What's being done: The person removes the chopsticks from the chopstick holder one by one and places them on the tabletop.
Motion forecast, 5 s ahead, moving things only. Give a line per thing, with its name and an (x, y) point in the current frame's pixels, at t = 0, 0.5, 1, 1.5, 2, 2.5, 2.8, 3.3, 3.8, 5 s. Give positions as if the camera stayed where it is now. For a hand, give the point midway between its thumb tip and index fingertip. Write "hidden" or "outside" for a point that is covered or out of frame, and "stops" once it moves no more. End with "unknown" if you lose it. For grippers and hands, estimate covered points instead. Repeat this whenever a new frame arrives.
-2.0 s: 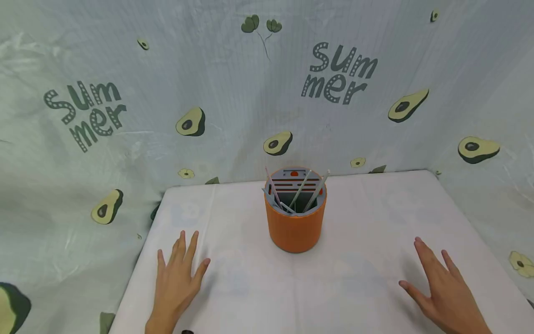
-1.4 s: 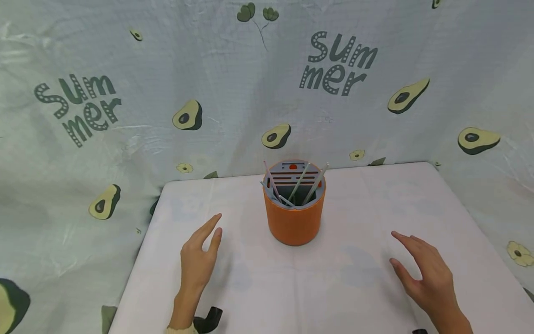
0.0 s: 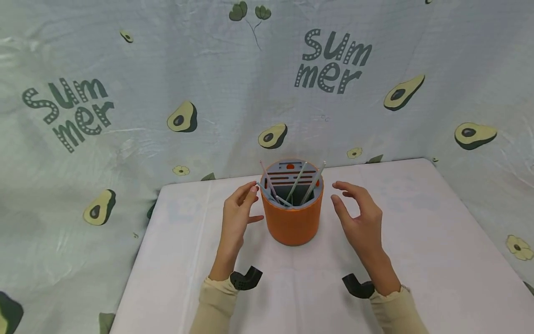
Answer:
pale green straw: (312, 186) (312, 186) (312, 184) (314, 181) (321, 179) (335, 170) (349, 159) (364, 147) (366, 164) (398, 234)
right hand: (331, 190) (317, 182) (311, 181) (314, 175) (327, 163) (345, 151) (358, 139) (373, 119) (363, 140) (383, 205)

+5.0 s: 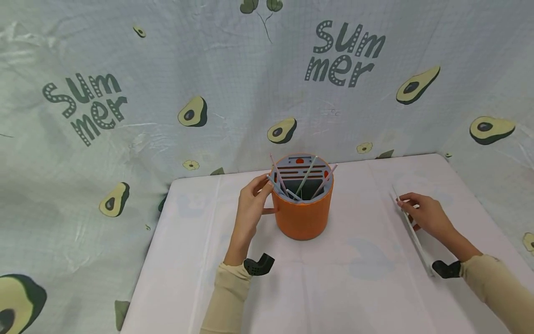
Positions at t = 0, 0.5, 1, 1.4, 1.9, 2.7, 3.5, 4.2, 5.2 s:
pink straw: (322, 185) (322, 185) (322, 185) (322, 185) (322, 185) (322, 185) (325, 182) (329, 175) (377, 149)
right hand: (393, 201) (394, 206) (392, 210) (391, 203) (377, 190) (340, 179) (320, 185) (326, 172) (379, 136)

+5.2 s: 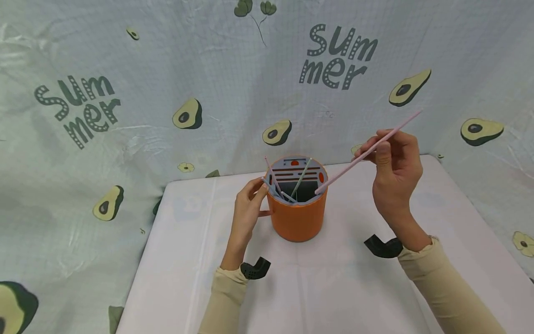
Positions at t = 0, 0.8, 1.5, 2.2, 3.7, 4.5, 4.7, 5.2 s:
pink straw: (368, 152) (376, 169) (382, 205) (384, 230) (386, 236) (382, 237) stops
right hand: (372, 138) (373, 159) (373, 182) (370, 205) (368, 202) (340, 188) (332, 184) (313, 178)

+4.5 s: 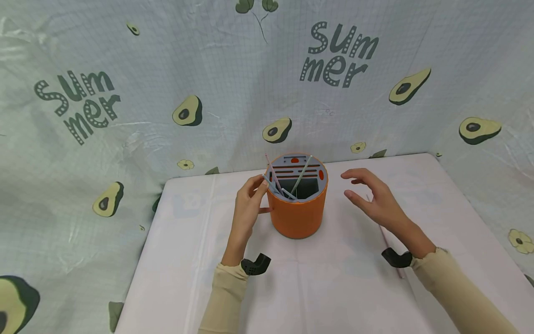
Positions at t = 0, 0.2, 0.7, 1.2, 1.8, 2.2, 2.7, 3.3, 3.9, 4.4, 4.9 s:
pale green straw: (301, 174) (301, 174) (301, 174) (301, 176) (300, 176) (304, 172) (313, 158) (347, 140) (365, 152) (364, 179) (368, 204)
right hand: (340, 185) (332, 181) (313, 176) (300, 179) (298, 179) (300, 171) (315, 146) (356, 121) (372, 133) (366, 157) (359, 179)

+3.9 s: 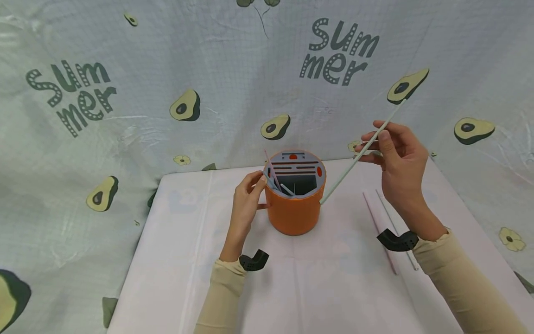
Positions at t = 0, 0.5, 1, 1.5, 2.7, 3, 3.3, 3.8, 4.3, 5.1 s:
pale green straw: (365, 149) (363, 176) (370, 203) (369, 219) (364, 231) stops
right hand: (372, 131) (365, 155) (358, 177) (355, 191) (348, 205) (349, 206) (347, 208) (348, 205) (342, 192) (320, 192)

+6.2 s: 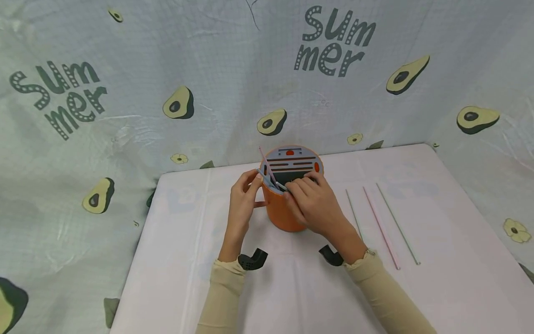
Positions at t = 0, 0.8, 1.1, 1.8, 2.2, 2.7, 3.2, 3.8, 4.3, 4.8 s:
light blue straw: (283, 186) (301, 182) (314, 174) (349, 147) (367, 144) (358, 181) (366, 217) (372, 229) (369, 231) (368, 231)
right hand: (283, 190) (293, 185) (308, 173) (346, 139) (368, 129) (356, 158) (352, 191) (360, 207) (360, 212) (358, 213)

